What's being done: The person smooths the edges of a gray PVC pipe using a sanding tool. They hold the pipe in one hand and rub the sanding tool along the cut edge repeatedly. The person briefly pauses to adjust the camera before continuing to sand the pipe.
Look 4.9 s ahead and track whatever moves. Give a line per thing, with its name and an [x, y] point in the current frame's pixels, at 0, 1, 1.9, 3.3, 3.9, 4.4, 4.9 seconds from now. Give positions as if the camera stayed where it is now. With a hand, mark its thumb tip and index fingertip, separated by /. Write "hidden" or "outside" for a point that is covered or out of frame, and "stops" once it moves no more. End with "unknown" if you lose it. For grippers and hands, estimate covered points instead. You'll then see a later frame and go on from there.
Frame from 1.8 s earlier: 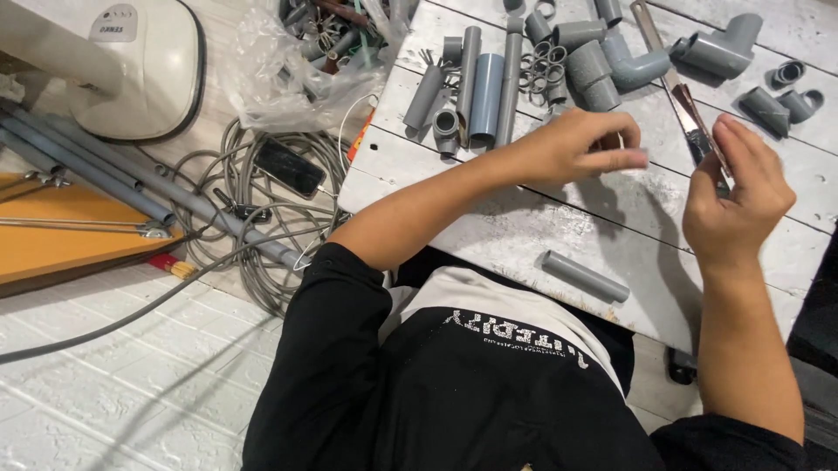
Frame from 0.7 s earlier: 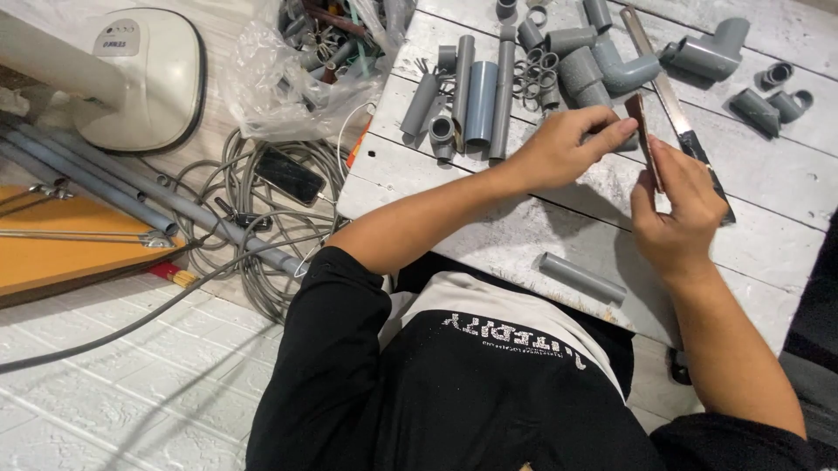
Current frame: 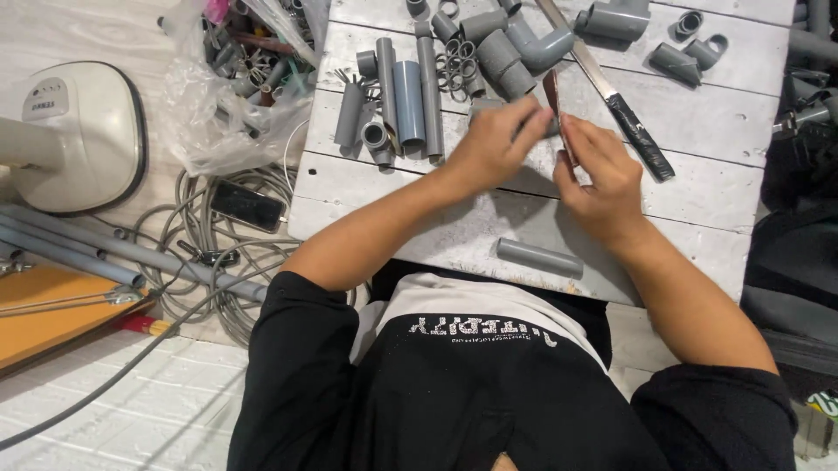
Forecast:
short gray PVC pipe piece: [541, 126] [536, 124] [535, 115] [537, 130] [531, 111] [538, 124] [548, 141]
left hand: [549, 116]/[543, 133] [542, 105]/[537, 128] [538, 99]/[535, 121] [543, 115]/[530, 130] [535, 98]/[523, 114] [542, 109]/[529, 123] [555, 128]/[548, 138]

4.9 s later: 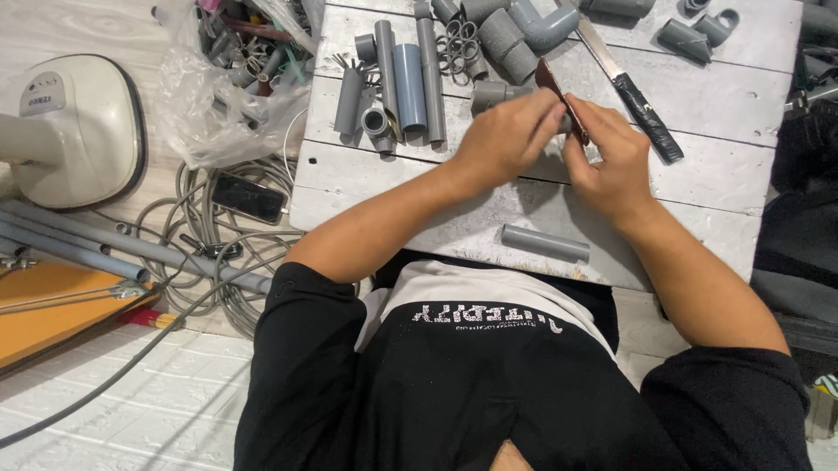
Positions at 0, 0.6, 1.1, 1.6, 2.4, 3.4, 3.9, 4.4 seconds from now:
reddish-brown sanding pad: [560, 99] [566, 90] [564, 88] [570, 84] [562, 91] stops
short gray PVC pipe piece: [554, 124] [544, 106] [548, 107] [551, 96] [547, 100] [538, 87] [540, 97] [541, 113]
left hand: [561, 111]/[553, 122] [561, 112]/[548, 97] [562, 110]/[550, 100] [551, 83]/[542, 101] [552, 94]/[541, 105] [548, 86]/[538, 97] [551, 95]/[537, 105] [561, 112]/[545, 120]

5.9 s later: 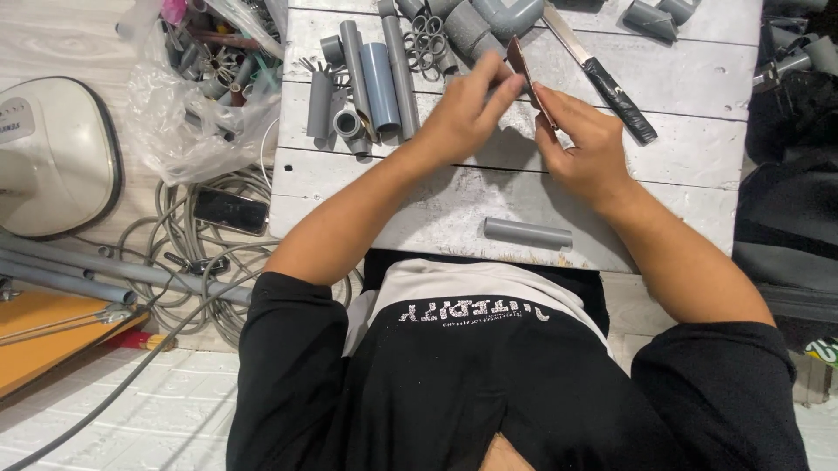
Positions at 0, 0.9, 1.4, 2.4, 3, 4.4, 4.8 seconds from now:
short gray PVC pipe piece: [509, 88] [513, 104] [501, 86] [519, 114] [497, 83] [509, 99] [511, 103]
left hand: [523, 84]/[510, 96] [532, 97]/[516, 105] [519, 83]/[502, 86] [534, 106]/[518, 108] [519, 78]/[507, 88] [528, 93]/[515, 97] [530, 96]/[515, 104]

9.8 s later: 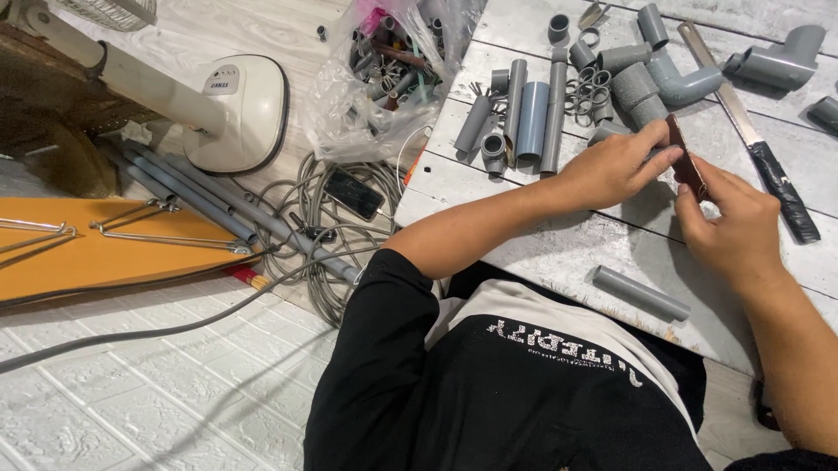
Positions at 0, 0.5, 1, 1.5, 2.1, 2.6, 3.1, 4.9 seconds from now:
reddish-brown sanding pad: [686, 157] [685, 157] [685, 158] [685, 158] [697, 149] [719, 160] [715, 147] [729, 164]
short gray PVC pipe piece: [656, 154] [653, 144] [654, 148] [647, 157] [653, 173] [627, 213] stops
left hand: [678, 156]/[660, 154] [678, 148]/[664, 152] [679, 151]/[668, 150] [682, 155]/[663, 158] [673, 181]/[671, 143] [668, 376]/[655, 360] [536, 434]/[523, 387] unknown
right hand: [690, 187]/[685, 155] [688, 185]/[687, 154] [685, 188]/[687, 155] [683, 190]/[689, 158] [711, 184]/[713, 149] [727, 180]/[725, 143] [728, 178]/[731, 143] [735, 178]/[723, 148]

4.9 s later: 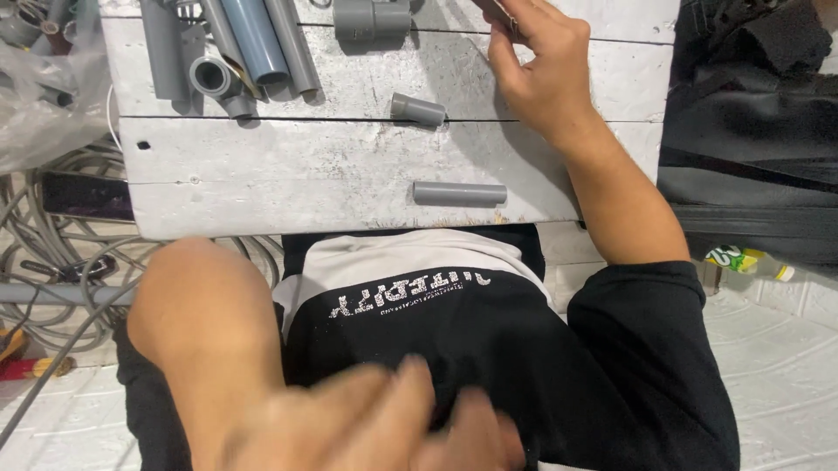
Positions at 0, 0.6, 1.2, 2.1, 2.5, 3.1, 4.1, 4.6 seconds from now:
reddish-brown sanding pad: [494, 12] [486, 5] outside outside stops
short gray PVC pipe piece: [418, 110] [432, 82] [449, 49] [448, 4] [451, 13] outside [451, 13] [451, 19]
right hand: [505, 29]/outside [507, 32]/outside [508, 31]/outside [483, 31]/[472, 2] [483, 40]/outside [482, 44]/outside [487, 38]/outside [488, 38]/outside

